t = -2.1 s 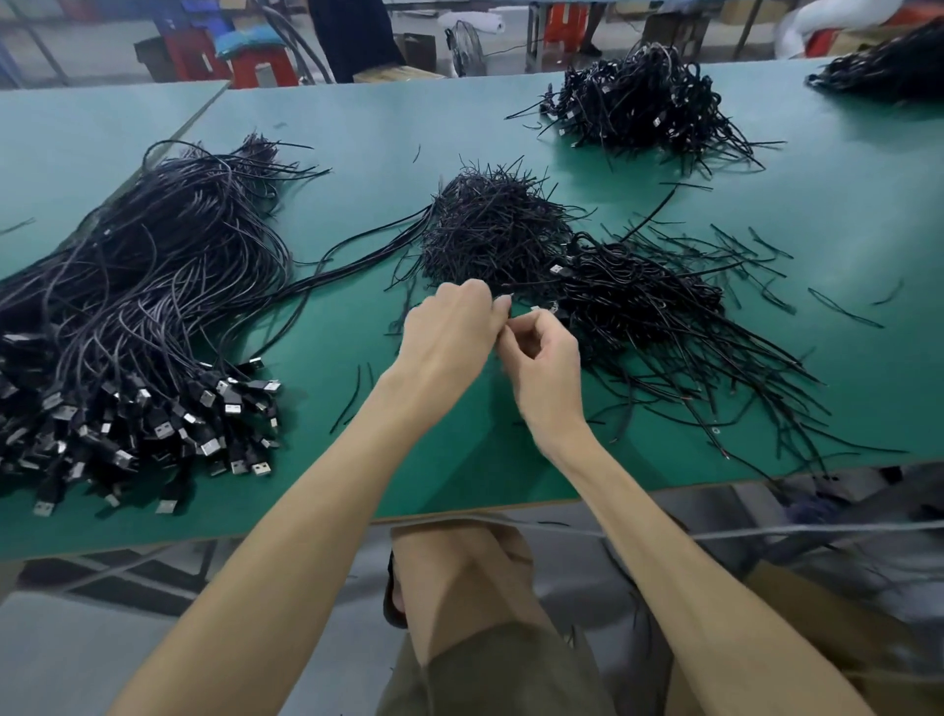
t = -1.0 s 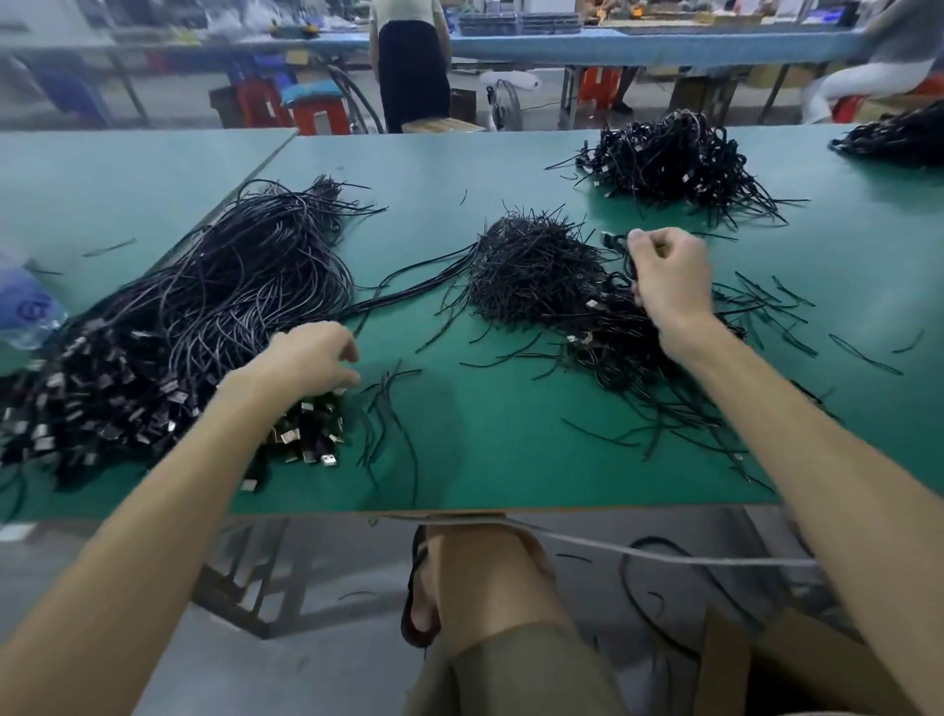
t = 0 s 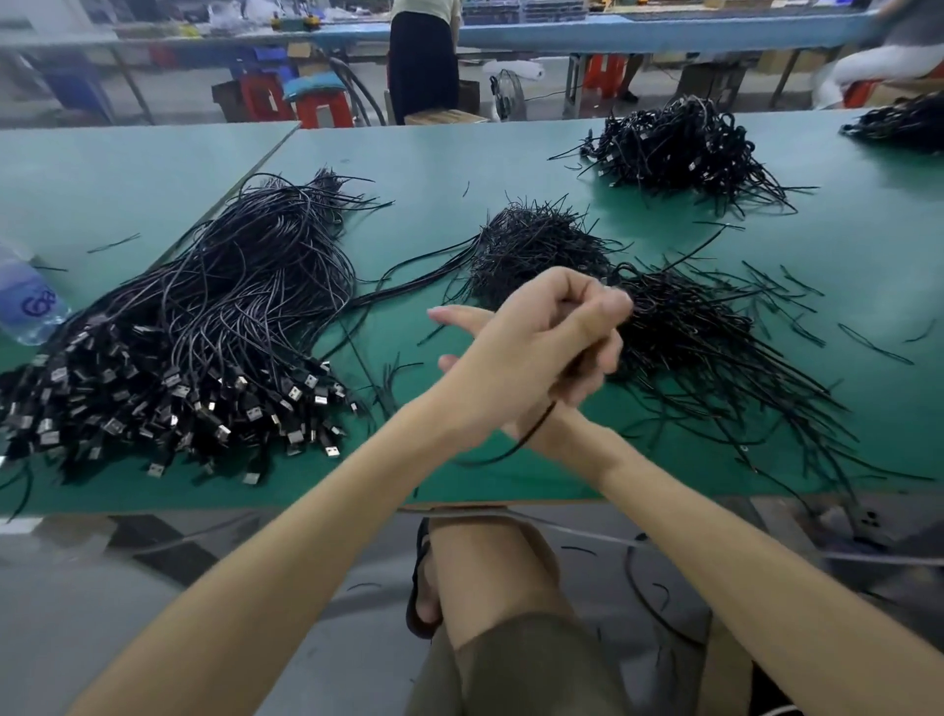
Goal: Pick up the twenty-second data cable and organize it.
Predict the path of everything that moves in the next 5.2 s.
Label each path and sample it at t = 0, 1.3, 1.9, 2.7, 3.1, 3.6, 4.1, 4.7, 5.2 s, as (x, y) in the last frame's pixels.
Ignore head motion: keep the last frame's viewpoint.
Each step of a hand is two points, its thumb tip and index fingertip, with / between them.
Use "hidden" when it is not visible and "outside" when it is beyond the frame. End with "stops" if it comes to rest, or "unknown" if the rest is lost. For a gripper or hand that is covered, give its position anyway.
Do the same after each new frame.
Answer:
black USB data cable: (528, 435) (492, 363) (495, 354) (492, 369) (451, 354) (487, 379) (456, 356) (471, 368) (504, 382)
left hand: (610, 306)/(596, 325) (480, 391)/(485, 383) (495, 370)/(527, 360) (498, 381)/(517, 379) (424, 316)/(418, 315) (490, 363)/(518, 351) (419, 326)/(422, 331) (447, 352)/(448, 359) (477, 359)/(495, 376)
right hand: (500, 355)/(490, 342) (544, 357)/(571, 394) (529, 348)/(542, 401) (507, 350)/(517, 374) (491, 383)/(522, 409) (501, 347)/(513, 372) (498, 384)/(525, 408) (482, 404)/(475, 358) (472, 409)/(478, 372)

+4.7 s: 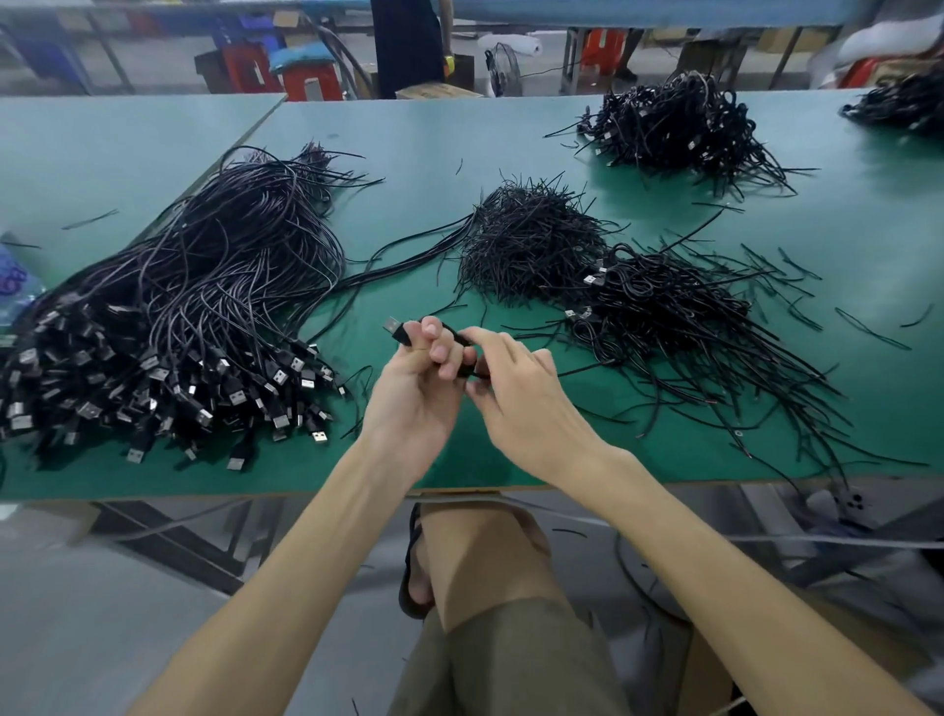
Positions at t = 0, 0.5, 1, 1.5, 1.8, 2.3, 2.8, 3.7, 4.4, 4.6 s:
black USB data cable: (460, 345) (494, 359) (497, 357) (473, 376) (457, 402) (409, 329) (418, 328) (482, 341) (475, 354) (473, 353)
black twist tie: (418, 450) (418, 450) (418, 450) (418, 450) (418, 450) (418, 450) (433, 422) (464, 334) (464, 350) (468, 333)
left hand: (436, 329)/(437, 335) (467, 336)/(484, 353) (488, 361)/(502, 373) (470, 388)/(462, 375) (459, 405)/(451, 396) (397, 334)/(396, 370) (406, 344)/(416, 365) (468, 345)/(469, 385) (456, 350)/(451, 387) (455, 350)/(454, 383)
right hand: (472, 382)/(465, 335) (462, 387)/(467, 349) (492, 384)/(499, 348) (478, 405)/(494, 397) (509, 416)/(479, 413) (436, 391)/(450, 343) (465, 406)/(473, 399) (482, 359)/(496, 350) (462, 368)/(464, 340) (457, 372)/(466, 366)

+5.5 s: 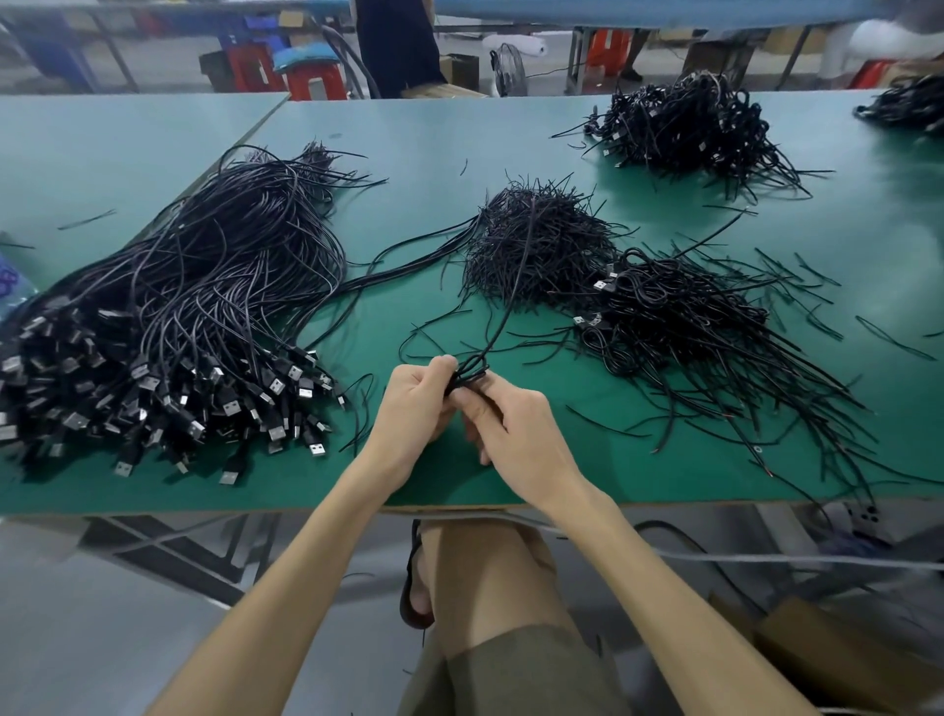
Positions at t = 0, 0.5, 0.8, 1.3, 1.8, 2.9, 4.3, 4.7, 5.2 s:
black USB data cable: (468, 372) (471, 368) (467, 370) (479, 377) (451, 416) (468, 400) (545, 362) (489, 384) (489, 373)
black twist tie: (459, 381) (460, 378) hidden hidden hidden (475, 391) hidden (503, 377) (500, 374)
left hand: (448, 362)/(434, 406) (448, 348)/(441, 405) (449, 352)/(460, 390) (484, 373)/(486, 388) (477, 369)/(464, 390) (460, 359)/(473, 359) (531, 365)/(533, 376) (482, 321)/(462, 363) (473, 366)/(480, 323)
right hand: (460, 386)/(452, 404) (467, 381)/(466, 410) (466, 377)/(462, 404) (483, 397)/(486, 413) (474, 407)/(478, 414) (491, 387)/(495, 403) (509, 364)/(503, 395) (505, 368)/(500, 387) (512, 364)/(505, 385)

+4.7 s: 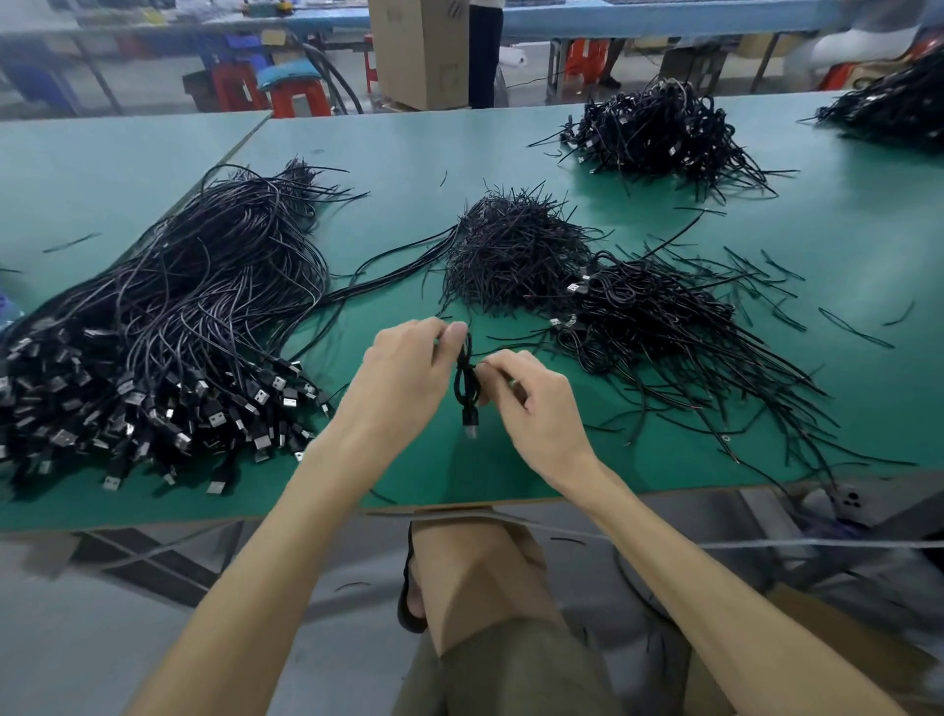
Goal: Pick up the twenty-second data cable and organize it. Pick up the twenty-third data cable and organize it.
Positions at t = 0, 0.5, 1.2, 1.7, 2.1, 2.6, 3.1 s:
black USB data cable: (468, 382) (465, 373) (488, 368) (483, 338) (497, 342) (608, 268) (631, 269)
black twist tie: (474, 372) (473, 369) (492, 364) hidden hidden hidden hidden
left hand: (458, 322)/(441, 363) (451, 366)/(457, 324) (471, 357)/(484, 331) (493, 329)/(480, 340) (496, 349)/(488, 369) (335, 353)/(341, 344) (301, 357)/(300, 372)
right hand: (483, 367)/(479, 385) (489, 363)/(483, 383) (499, 377)/(483, 382) (499, 352)/(491, 378) (507, 355)/(493, 377) (599, 269)/(611, 266) (623, 289)/(645, 259)

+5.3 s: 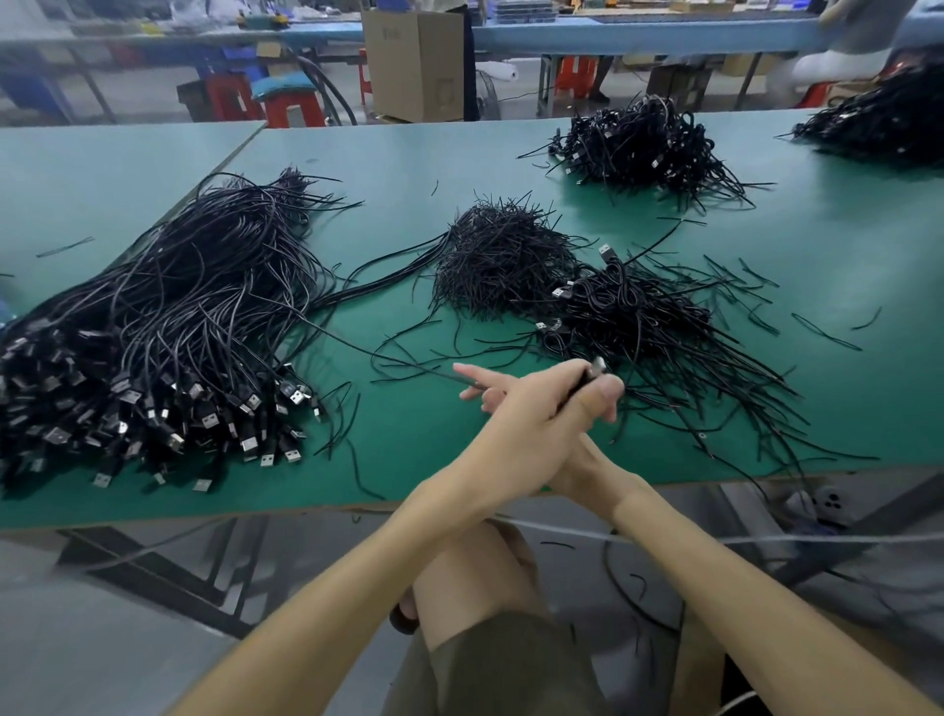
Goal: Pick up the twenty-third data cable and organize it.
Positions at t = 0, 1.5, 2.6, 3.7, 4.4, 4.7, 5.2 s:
black USB data cable: (457, 379) (427, 389) (464, 404) (475, 369) (488, 370) (486, 375) (498, 402)
left hand: (600, 357)/(589, 394) (576, 403)/(569, 448) (476, 451)/(463, 456) (478, 382)/(485, 380) (477, 345)/(510, 362) (462, 324)/(507, 352) (523, 433)/(484, 477)
right hand: (498, 415)/(472, 391) (488, 418)/(460, 401) (489, 418)/(484, 417) (499, 404)/(494, 404) (493, 413)/(488, 396) (489, 416)/(488, 400) (496, 409)/(497, 418)

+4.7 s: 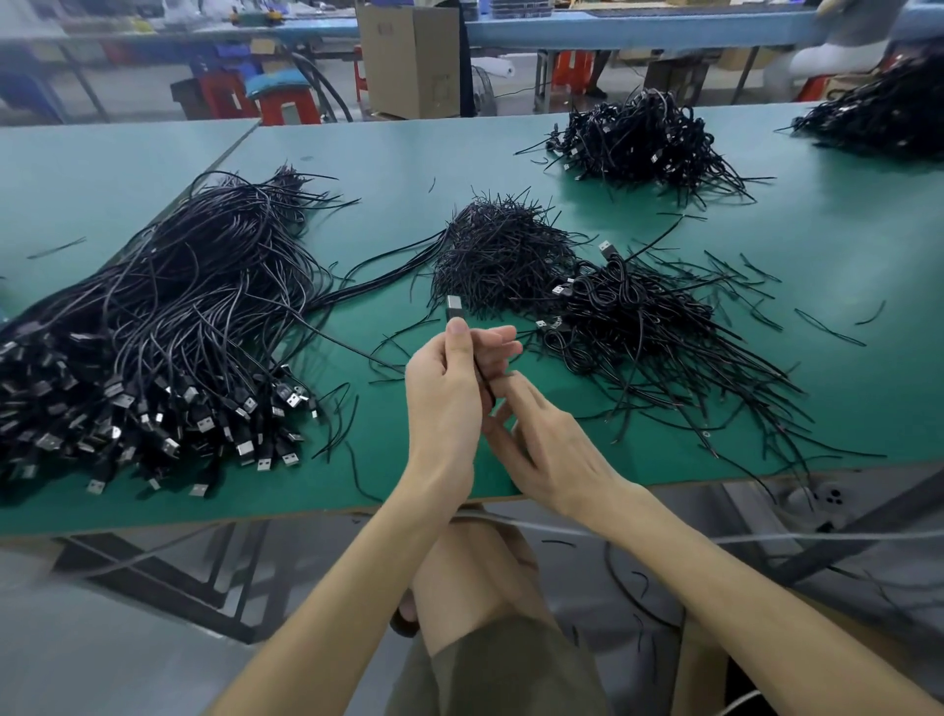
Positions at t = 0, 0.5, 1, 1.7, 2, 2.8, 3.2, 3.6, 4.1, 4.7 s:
black USB data cable: (481, 375) (494, 402) (466, 375) (478, 409) (429, 391) (465, 363) (450, 362) (416, 364) (426, 391) (393, 390)
left hand: (456, 324)/(502, 351) (520, 433)/(480, 479) (441, 358)/(448, 393) (462, 399)/(438, 450) (403, 405)/(394, 424) (425, 328)/(433, 374) (432, 386)/(445, 422) (397, 338)/(443, 334) (388, 353)/(409, 382) (359, 371)/(383, 385)
right hand: (485, 417)/(484, 400) (492, 409)/(493, 418) (485, 404)/(485, 408) (486, 408)/(494, 410) (498, 397)/(503, 406) (550, 331)/(538, 352) (535, 291)/(528, 329) (445, 410)/(444, 449) (442, 438)/(446, 407) (436, 419)/(463, 352)

